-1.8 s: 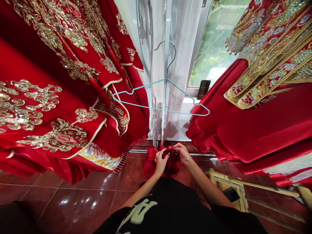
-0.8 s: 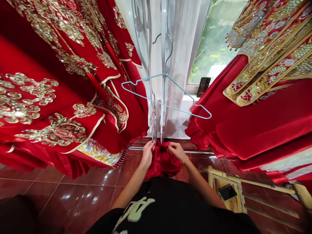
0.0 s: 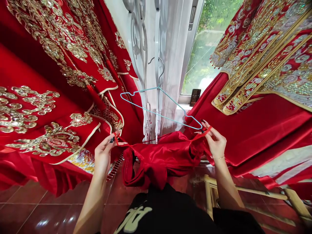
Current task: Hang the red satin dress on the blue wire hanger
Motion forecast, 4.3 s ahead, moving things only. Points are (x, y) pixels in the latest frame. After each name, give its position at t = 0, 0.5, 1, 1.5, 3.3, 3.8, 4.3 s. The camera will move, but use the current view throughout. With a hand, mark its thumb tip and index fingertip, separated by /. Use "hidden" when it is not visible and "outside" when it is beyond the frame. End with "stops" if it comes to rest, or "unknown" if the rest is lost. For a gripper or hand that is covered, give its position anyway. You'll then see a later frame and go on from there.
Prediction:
red satin dress: (161, 159) (157, 160) (150, 161) (149, 160) (154, 157) (151, 151) (154, 151)
left hand: (116, 140)/(118, 133) (120, 142)/(121, 133) (95, 106)/(110, 111) (100, 90)/(112, 101) (111, 136)/(111, 134) (109, 116)/(102, 111) (117, 102)/(119, 97)
right hand: (204, 132)/(205, 123) (184, 119)/(182, 117) (193, 111)/(191, 113) (193, 112)/(191, 114) (199, 129)/(205, 119) (194, 114)/(215, 97) (190, 111)/(196, 86)

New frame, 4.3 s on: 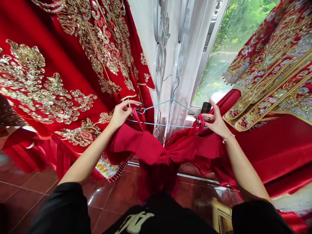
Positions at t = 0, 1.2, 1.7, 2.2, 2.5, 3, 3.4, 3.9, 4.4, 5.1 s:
red satin dress: (162, 157) (159, 155) (162, 147) (163, 151) (164, 151) (161, 153) (161, 159) (162, 158) (163, 160) (161, 153)
left hand: (135, 109)/(137, 104) (126, 129)/(123, 131) (125, 107)/(124, 109) (157, 105)/(158, 105) (152, 110)/(159, 110) (145, 110)/(149, 120) (139, 124)/(136, 126) (140, 120)/(134, 124) (136, 118)/(132, 123) (147, 105)/(145, 107)
right hand: (200, 123)/(207, 100) (210, 144)/(198, 141) (215, 121)/(212, 125) (202, 119)/(202, 122) (200, 121)/(202, 125) (200, 121)/(201, 126) (200, 122)/(199, 126) (199, 122)/(199, 127) (201, 122)/(200, 127) (196, 121)/(186, 119)

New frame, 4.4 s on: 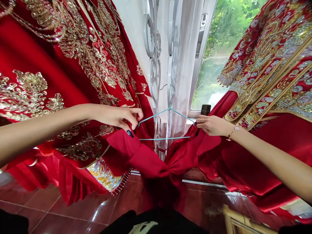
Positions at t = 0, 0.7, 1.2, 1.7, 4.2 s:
red satin dress: (165, 169) (162, 161) (164, 159) (171, 162) (165, 158)
left hand: (135, 128)/(131, 133) (145, 114)/(144, 116) (172, 125)/(175, 125) (195, 131)/(200, 125) (154, 214)/(159, 216)
right hand: (201, 127)/(200, 131) (196, 125)/(186, 124) (198, 126)/(189, 122) (205, 121)/(194, 114) (188, 208)/(186, 213)

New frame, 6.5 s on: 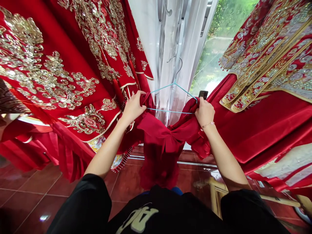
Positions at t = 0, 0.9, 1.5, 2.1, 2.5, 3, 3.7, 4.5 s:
red satin dress: (162, 142) (165, 141) (163, 140) (166, 140) (166, 158) (169, 171) (172, 168) (166, 163)
left hand: (143, 107)/(146, 94) (140, 100)/(145, 88) (124, 107)/(127, 103) (127, 110)/(130, 98) (136, 143)/(141, 139) (142, 184)/(141, 184) unknown
right hand: (201, 108)/(197, 103) (206, 109)/(202, 104) (208, 109)/(211, 109) (212, 110)/(214, 108) (206, 141)/(209, 142) (197, 153)/(200, 155) (197, 151)/(200, 153) (182, 152)/(184, 148)

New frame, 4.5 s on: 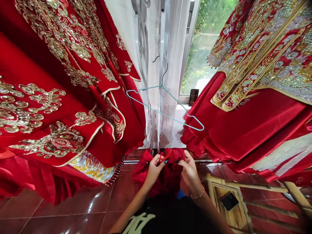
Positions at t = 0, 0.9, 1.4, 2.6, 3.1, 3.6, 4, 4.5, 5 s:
red satin dress: (161, 172) (159, 179) (162, 168) (157, 156) (150, 161) (148, 157) (146, 159) (146, 157) (151, 159)
blue wire hanger: (162, 103) (162, 103) (162, 103) (156, 103) (161, 108) (160, 106) (158, 106) (157, 104) (155, 106)
left hand: (168, 160)/(162, 162) (153, 167)/(159, 161) (123, 152)/(124, 144) (99, 161)/(101, 155) (100, 126)/(101, 118) (110, 104)/(115, 100) (104, 109)/(109, 104) (114, 105)/(122, 103) (108, 108)/(112, 101)
right hand: (176, 161)/(179, 155) (167, 164)/(165, 168) (213, 139)/(211, 131) (186, 98)/(181, 93) (187, 109)/(184, 108) (188, 103)/(190, 106) (186, 103)/(190, 107) (184, 105)/(188, 108) (191, 108)/(189, 106)

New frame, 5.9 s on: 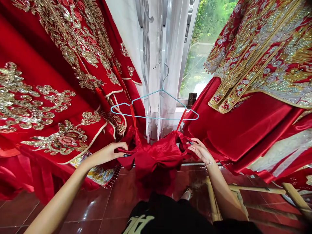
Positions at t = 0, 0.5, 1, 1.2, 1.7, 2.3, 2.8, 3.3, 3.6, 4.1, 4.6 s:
red satin dress: (156, 162) (157, 164) (158, 158) (157, 153) (160, 153) (159, 149) (160, 150) (156, 150) (154, 149) (155, 148) (158, 148)
left hand: (127, 153)/(125, 153) (117, 142)/(120, 138) (113, 126)/(103, 120) (112, 121)/(99, 115) (115, 125)/(101, 119) (114, 127)/(102, 122) (116, 126)/(105, 121) (116, 123)/(110, 119) (115, 110)/(104, 103) (133, 106)/(134, 94) (133, 113)/(133, 105)
right hand: (191, 144)/(191, 141) (193, 147)/(193, 147) (201, 137)/(204, 129) (204, 122)/(207, 116) (204, 115)/(209, 108) (202, 104)/(204, 99) (194, 103)/(194, 101) (191, 111)/(188, 109) (195, 108)/(192, 110) (194, 109)/(191, 112) (193, 110)/(189, 113)

